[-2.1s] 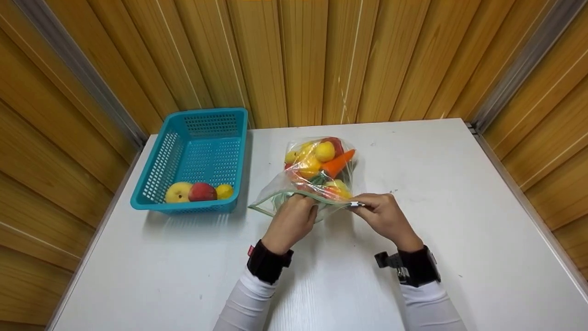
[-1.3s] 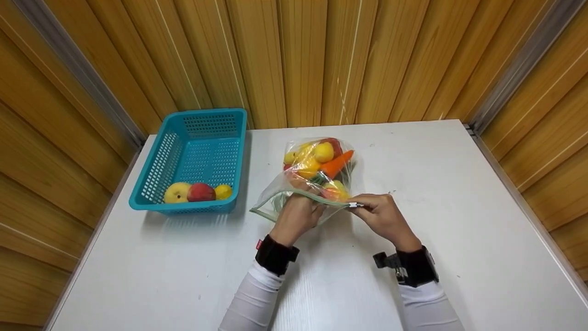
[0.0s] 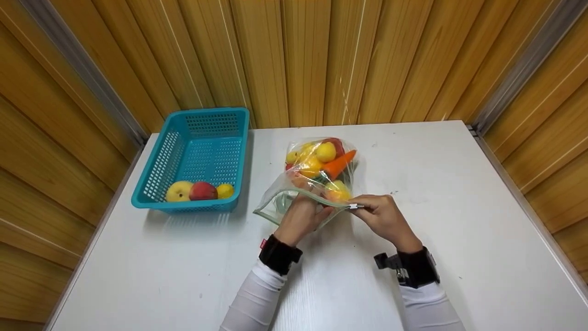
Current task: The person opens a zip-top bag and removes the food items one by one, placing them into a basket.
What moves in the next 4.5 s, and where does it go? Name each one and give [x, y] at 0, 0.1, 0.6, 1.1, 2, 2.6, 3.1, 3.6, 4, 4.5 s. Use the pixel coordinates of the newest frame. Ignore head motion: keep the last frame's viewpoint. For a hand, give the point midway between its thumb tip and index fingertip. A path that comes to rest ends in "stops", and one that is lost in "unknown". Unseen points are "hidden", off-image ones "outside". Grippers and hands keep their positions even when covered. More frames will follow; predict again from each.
red and yellow mango: [336, 195] [334, 195] [319, 201] [314, 207] [303, 207] [289, 189] [260, 168] [233, 163] [225, 170] [224, 179]
left hand: [336, 204] [336, 203] [322, 204] [319, 209] [304, 210] [288, 192] [260, 173] [234, 169] [228, 174] [228, 181]

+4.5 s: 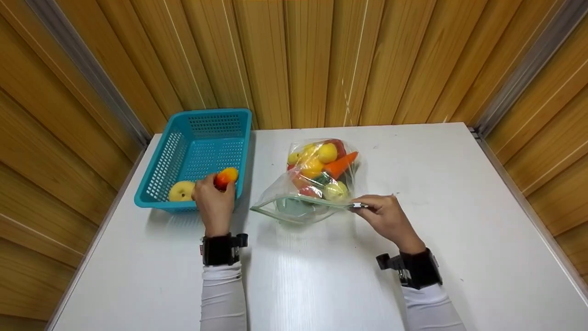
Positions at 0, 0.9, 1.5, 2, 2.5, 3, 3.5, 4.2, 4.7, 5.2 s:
red and yellow mango: [226, 178] [211, 162] stops
left hand: [230, 181] [243, 182] [302, 214] [313, 211] [317, 199] [317, 198] [316, 193] [324, 201] [322, 194] [321, 201]

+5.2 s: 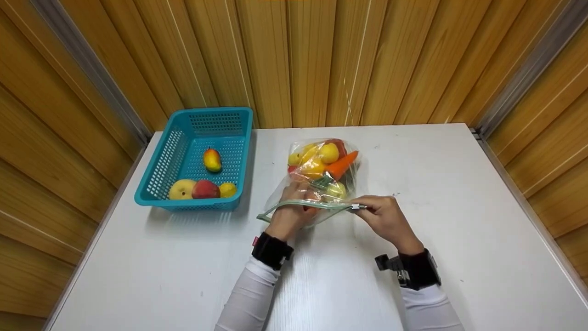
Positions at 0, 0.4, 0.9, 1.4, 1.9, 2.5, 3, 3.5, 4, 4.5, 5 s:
red-yellow mottled apple: [311, 199] [308, 202] [309, 206] [307, 211] [300, 211] [287, 195] [251, 171] [220, 168] [222, 174] [193, 168] [193, 168]
left hand: [322, 201] [317, 203] [318, 204] [318, 213] [310, 210] [295, 192] [260, 168] [228, 169] [229, 174] [232, 180] [245, 176]

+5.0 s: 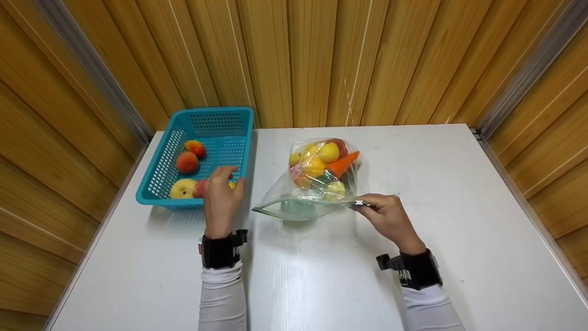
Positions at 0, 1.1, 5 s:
bumpy pale green pear: [334, 190] [334, 190] [321, 190]
left hand: [246, 176] [326, 215] [331, 192]

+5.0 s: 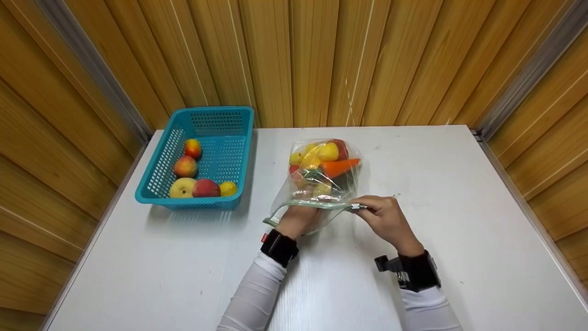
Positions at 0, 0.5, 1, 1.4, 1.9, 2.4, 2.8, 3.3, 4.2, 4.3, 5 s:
bumpy pale green pear: [322, 190] [320, 196] [318, 201] [317, 206] [315, 207] [313, 209] [311, 213] [309, 217] [300, 195] [288, 183] [225, 164]

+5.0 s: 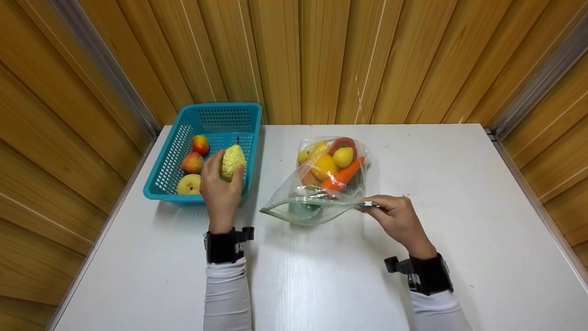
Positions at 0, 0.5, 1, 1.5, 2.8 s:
bumpy pale green pear: [232, 162] [235, 170] [236, 168] [221, 135] [221, 135]
left hand: [239, 161] [241, 168] [242, 169] [245, 172] [329, 227]

